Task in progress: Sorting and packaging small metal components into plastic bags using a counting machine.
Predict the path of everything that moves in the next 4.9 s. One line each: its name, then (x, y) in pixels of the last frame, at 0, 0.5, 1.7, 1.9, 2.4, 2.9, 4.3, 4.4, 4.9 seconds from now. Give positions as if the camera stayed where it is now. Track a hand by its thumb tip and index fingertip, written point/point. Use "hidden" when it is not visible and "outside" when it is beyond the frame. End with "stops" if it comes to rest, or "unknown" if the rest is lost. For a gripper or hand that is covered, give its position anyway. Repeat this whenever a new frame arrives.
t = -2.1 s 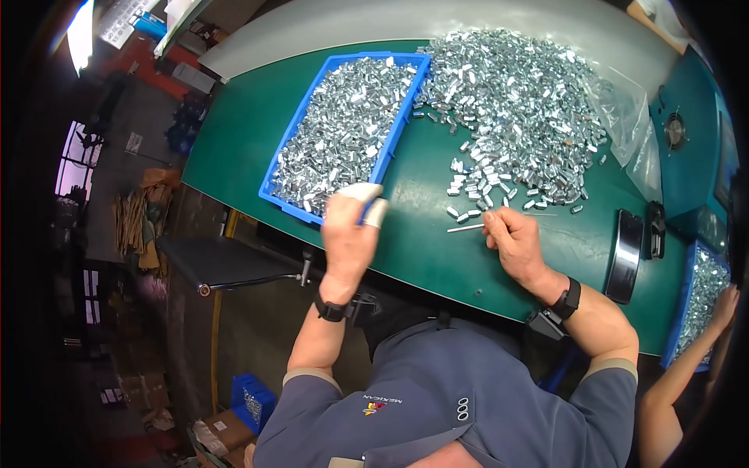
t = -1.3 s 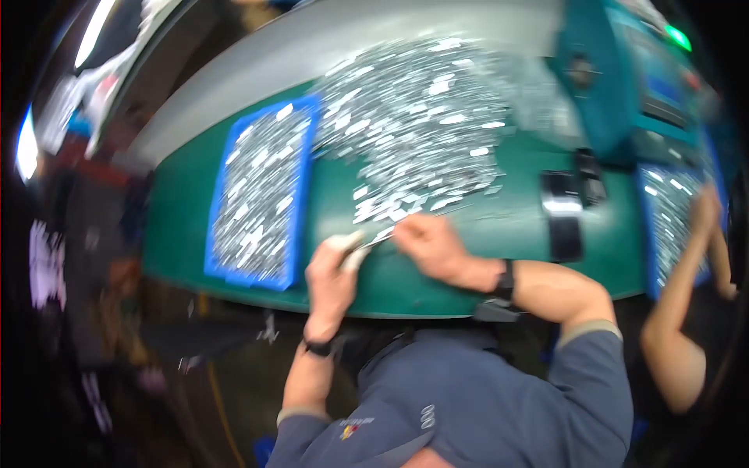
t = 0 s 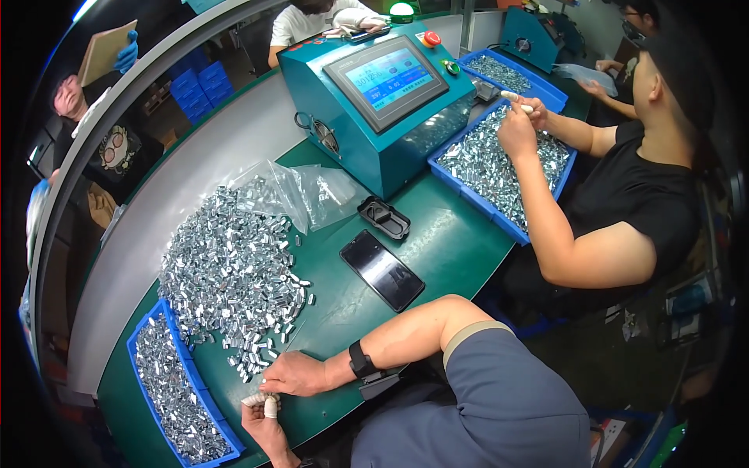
left hand: (271, 397)/(266, 398) (264, 395)/(262, 394) (223, 422)/(214, 419) (212, 422)/(199, 417) (260, 394)/(245, 380) (262, 402)/(252, 392) (251, 399)/(251, 397) (250, 399)/(253, 397) (246, 396)/(257, 395)

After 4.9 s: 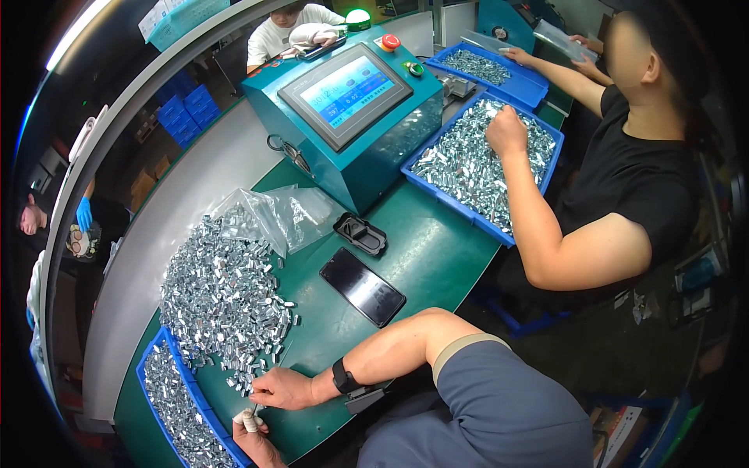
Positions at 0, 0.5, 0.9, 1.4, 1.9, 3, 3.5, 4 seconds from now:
thin metal rod tool: (255, 409) (256, 402) hidden hidden hidden hidden hidden (280, 404)
small silver metal part: (253, 417) (256, 409) hidden hidden hidden (265, 407) stops
left hand: (246, 414)/(256, 413) (255, 415)/(257, 407) (261, 415)/(261, 407) (263, 415)/(260, 409) (264, 415)/(262, 409) (266, 410)/(264, 405) (265, 405)/(265, 400) (266, 403)/(265, 397)
right hand: (253, 399)/(269, 396) (256, 399)/(263, 395) (259, 405)/(274, 401) (261, 406)/(267, 402) (258, 405)/(272, 401) (372, 212)/(372, 211) (513, 80)/(479, 86) (497, 85)/(484, 93)

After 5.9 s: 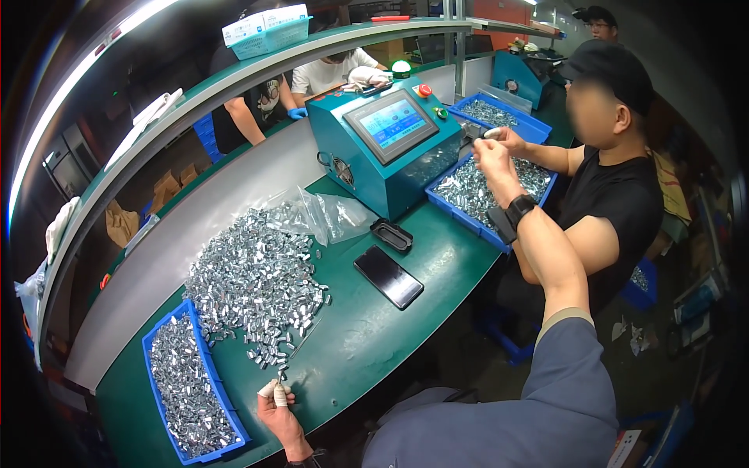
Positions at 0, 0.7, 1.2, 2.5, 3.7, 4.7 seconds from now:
thin metal rod tool: hidden (297, 378) (295, 377) (291, 375) (291, 356) (289, 365)
right hand: (488, 135)/(482, 143) (408, 231)/(413, 225) (397, 252)/(397, 237) (292, 370)/(302, 370) (296, 346)/(307, 355) (295, 361)/(301, 360)

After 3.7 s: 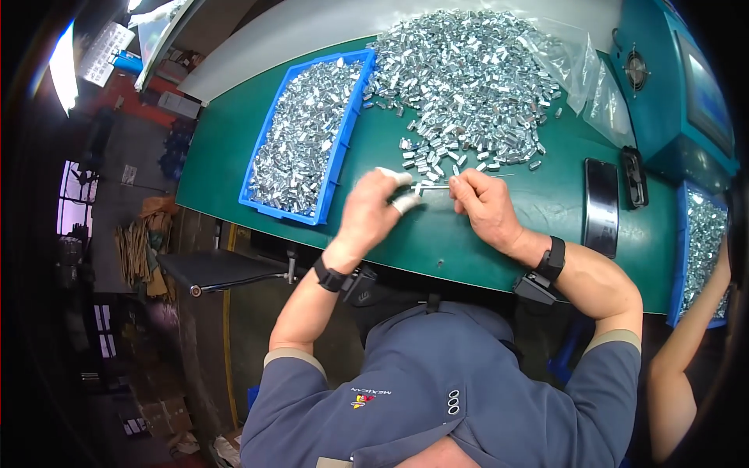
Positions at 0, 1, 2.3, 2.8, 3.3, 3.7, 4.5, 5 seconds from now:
thin metal rod tool: (437, 187) (425, 193) (419, 200) (419, 231) (426, 205) (436, 187) (441, 194) (443, 198)
small silver metal part: hidden hidden hidden hidden (405, 173) (419, 190) (430, 198) (436, 201)
left hand: (406, 195)/(401, 175) (409, 205)/(410, 197) (402, 204)/(401, 195) (332, 156)/(323, 135) (405, 182)/(406, 171) (412, 191)/(411, 181) (428, 205)/(431, 197) (435, 204)/(438, 198)
right hand: (451, 182)/(453, 199) (435, 195)/(440, 197) (431, 191)/(435, 202) (430, 221)/(447, 225) (442, 202)/(449, 209) (452, 185)/(454, 189) (439, 192)/(448, 206) (449, 193)/(453, 201)

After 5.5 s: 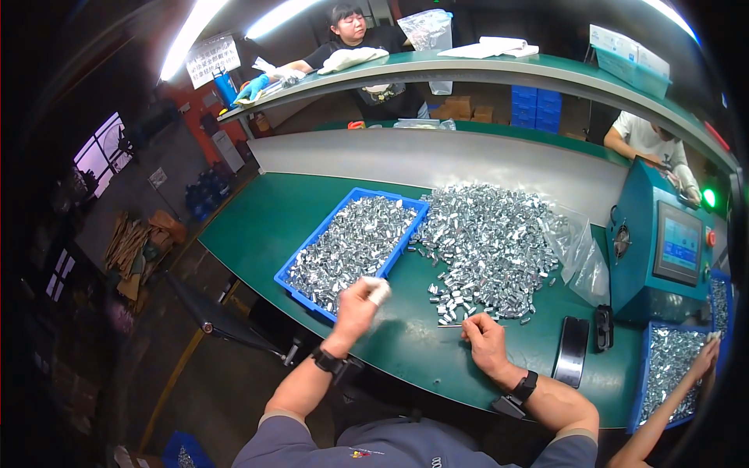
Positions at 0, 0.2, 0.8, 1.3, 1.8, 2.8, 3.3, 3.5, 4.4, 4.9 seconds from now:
small silver metal part: hidden hidden hidden (430, 315) (422, 320) (425, 325) (438, 329) stops
left hand: (388, 291)/(386, 285) (385, 278)/(378, 260) (442, 319)/(446, 299) (432, 321)/(435, 310) (423, 325)/(425, 316) (429, 331)/(426, 321) (438, 335)/(440, 323) (437, 336)/(438, 327) stops
right hand: (466, 322)/(465, 328) (467, 321)/(467, 327) (469, 318)/(466, 331) (469, 319)/(465, 332) (468, 318)/(465, 329) (471, 320)/(468, 332) (462, 325)/(462, 331) (462, 327)/(460, 330) (465, 327)/(462, 325) (454, 333)/(451, 334)

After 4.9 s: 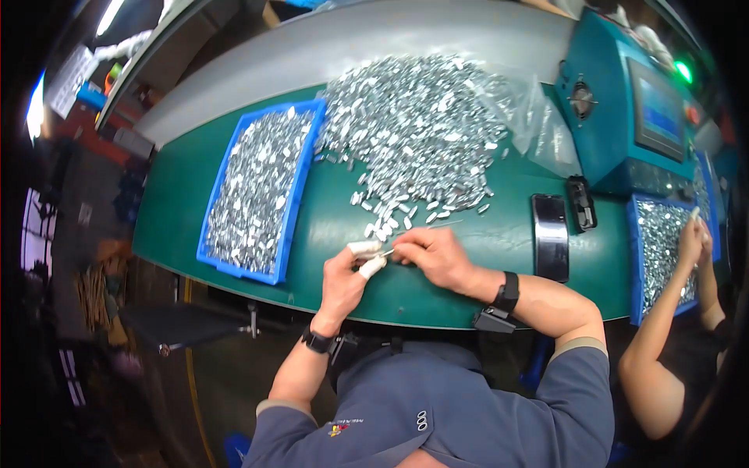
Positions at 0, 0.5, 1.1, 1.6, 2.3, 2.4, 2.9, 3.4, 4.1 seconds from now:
thin metal rod tool: (387, 252) (379, 262) (396, 250) (398, 247) (397, 229) (395, 231) (390, 242) stops
left hand: (381, 264)/(376, 248) (378, 266)/(377, 255) (389, 258)/(388, 247) (388, 257)/(385, 246) (326, 214)/(317, 194) (356, 229)/(350, 209) (371, 257)/(368, 242) (371, 256)/(376, 243) (377, 253)/(383, 244)
right hand: (398, 250)/(396, 251) (389, 255)/(389, 260) (403, 248)/(408, 257) (407, 238)/(411, 249) (411, 221)/(414, 236) (409, 221)/(411, 237) (408, 236)/(411, 246) (403, 243)/(405, 245) (401, 243)/(403, 250)

